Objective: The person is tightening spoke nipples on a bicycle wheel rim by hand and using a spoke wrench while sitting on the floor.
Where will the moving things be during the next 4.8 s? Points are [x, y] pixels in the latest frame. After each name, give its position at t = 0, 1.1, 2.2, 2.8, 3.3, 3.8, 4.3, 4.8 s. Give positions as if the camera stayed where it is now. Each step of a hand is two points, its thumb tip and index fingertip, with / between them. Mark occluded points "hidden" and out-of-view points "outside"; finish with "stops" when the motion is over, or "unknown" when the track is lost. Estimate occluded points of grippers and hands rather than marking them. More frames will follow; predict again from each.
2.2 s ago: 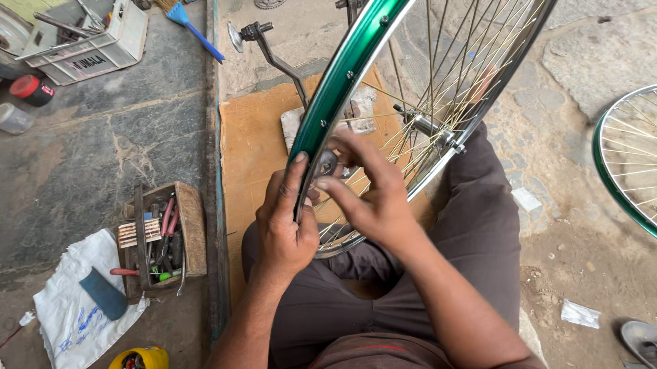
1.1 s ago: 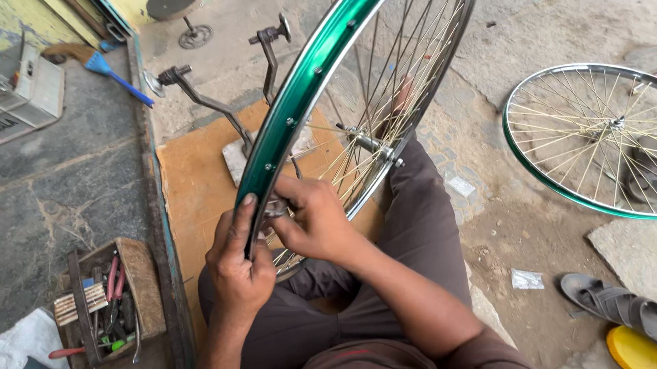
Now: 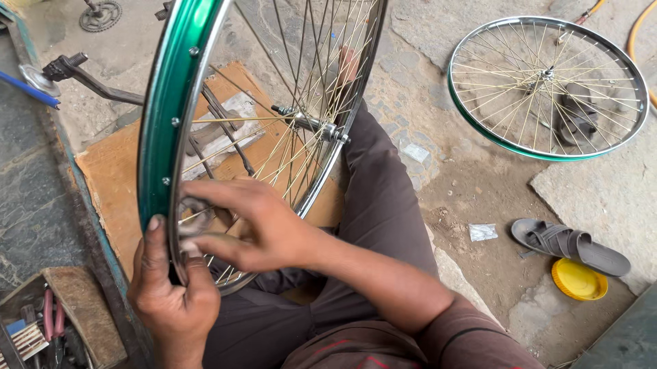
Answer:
green-rimmed bicycle wheel: [304, 122] [308, 122] [301, 119] [301, 133] [292, 122] [295, 126] [288, 122] [296, 115]
round metal spoke wrench: [193, 214] [197, 205] [200, 206] [189, 207] [167, 205] [184, 208] [179, 187] [186, 195]
left hand: [186, 246]/[151, 214] [188, 246]/[165, 213] [192, 248]/[160, 210] [181, 251]/[140, 214] [166, 246]/[125, 204] [174, 247]/[138, 210] [170, 239]/[133, 192] [179, 243]/[144, 203]
right hand: [198, 245]/[178, 188] [200, 236]/[183, 196] [178, 208]/[187, 186] [197, 213]/[187, 187] [169, 217]/[164, 184] [176, 219]/[166, 197] [181, 209]/[171, 188] [173, 206]/[168, 178]

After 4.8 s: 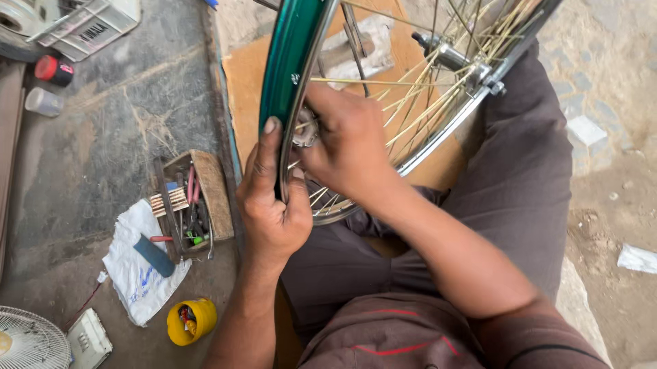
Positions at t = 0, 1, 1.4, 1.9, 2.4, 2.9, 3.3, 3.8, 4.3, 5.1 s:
green-rimmed bicycle wheel: [450, 57] [443, 64] [447, 63] [454, 63] [456, 68] [458, 56] [452, 61] [445, 68] stops
round metal spoke wrench: [305, 128] [290, 130] [295, 126] [299, 127] [294, 136] [307, 114] [299, 129] [295, 125] [303, 136] [305, 147]
left hand: [290, 172]/[269, 127] [283, 169]/[256, 123] [284, 170]/[261, 122] [283, 168]/[260, 124] [286, 171]/[261, 129] [300, 185]/[264, 146] [296, 177]/[266, 135] [289, 173]/[261, 128] [290, 173]/[272, 135] [293, 184]/[271, 147]
right hand: [292, 136]/[293, 106] [296, 151]/[292, 114] [299, 157]/[298, 111] [306, 143]/[292, 100] [306, 158]/[301, 103] [303, 142]/[317, 111] [306, 124]/[299, 94] [310, 154]/[296, 115] [304, 159]/[304, 112] [293, 155]/[288, 103]

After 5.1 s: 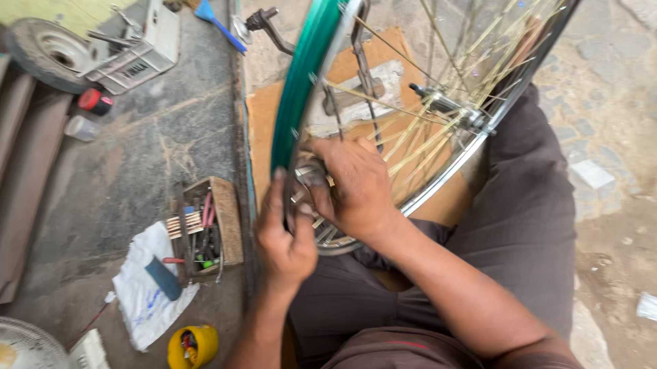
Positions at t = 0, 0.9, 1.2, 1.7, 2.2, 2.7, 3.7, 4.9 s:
green-rimmed bicycle wheel: [443, 105] [440, 103] [444, 99] [460, 100] [458, 95] [443, 106] [439, 106] [469, 105]
round metal spoke wrench: [309, 174] [319, 150] [291, 158] [284, 167] [291, 172] [286, 177] [285, 172] [312, 173]
left hand: [298, 208]/[278, 173] [295, 204]/[274, 169] [290, 190]/[265, 151] [292, 211]/[261, 176] [262, 223]/[250, 172] [266, 214]/[260, 169] [276, 212]/[269, 172] [330, 199]/[322, 169]
right hand: [297, 181]/[293, 134] [325, 176]/[319, 146] [299, 169]/[294, 142] [290, 179]/[284, 130] [283, 193]/[272, 147] [293, 199]/[287, 151] [289, 201]/[281, 158] [318, 204]/[306, 158]

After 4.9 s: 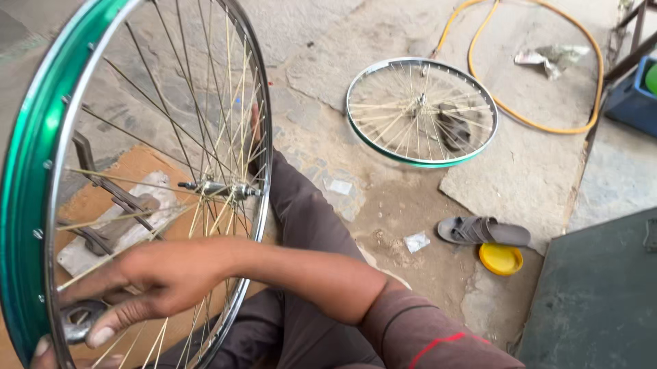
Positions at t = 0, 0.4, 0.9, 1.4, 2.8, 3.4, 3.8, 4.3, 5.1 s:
green-rimmed bicycle wheel: [216, 189] [212, 217] [225, 185] [187, 204] [177, 200] [163, 213] [154, 224] [155, 222] [135, 288]
round metal spoke wrench: [80, 320] [77, 321] [73, 323] [58, 330] [71, 328] [71, 330] [58, 340] [60, 332] hidden
left hand: [129, 335]/[103, 312] [116, 325]/[93, 299] [82, 345]/[70, 316] outside/[37, 345] outside/[28, 353] outside/[28, 358] outside/[29, 367] outside/[42, 355] [180, 336]/[134, 318]
right hand: [104, 345]/[66, 310] [88, 363]/[56, 332] [89, 360]/[61, 316] [49, 347]/[52, 315] [90, 324]/[70, 313] [83, 336]/[31, 305] [75, 365]/[37, 320] [81, 341]/[63, 321] [158, 272]/[164, 244]

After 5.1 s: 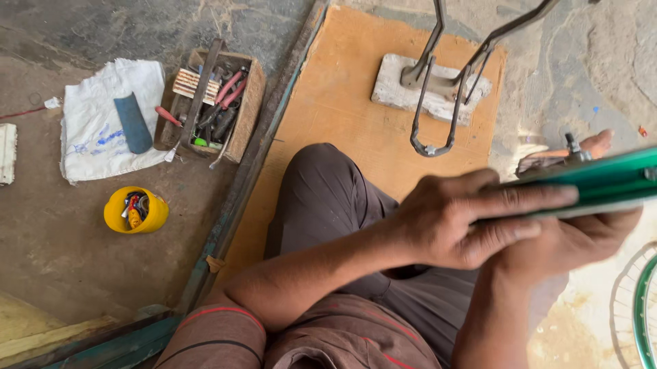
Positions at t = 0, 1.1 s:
green-rimmed bicycle wheel: [590, 182] [640, 182]
left hand: [522, 235]/[555, 196] [433, 199]/[450, 167]
right hand: [536, 174]/[566, 164] [468, 177]/[515, 140]

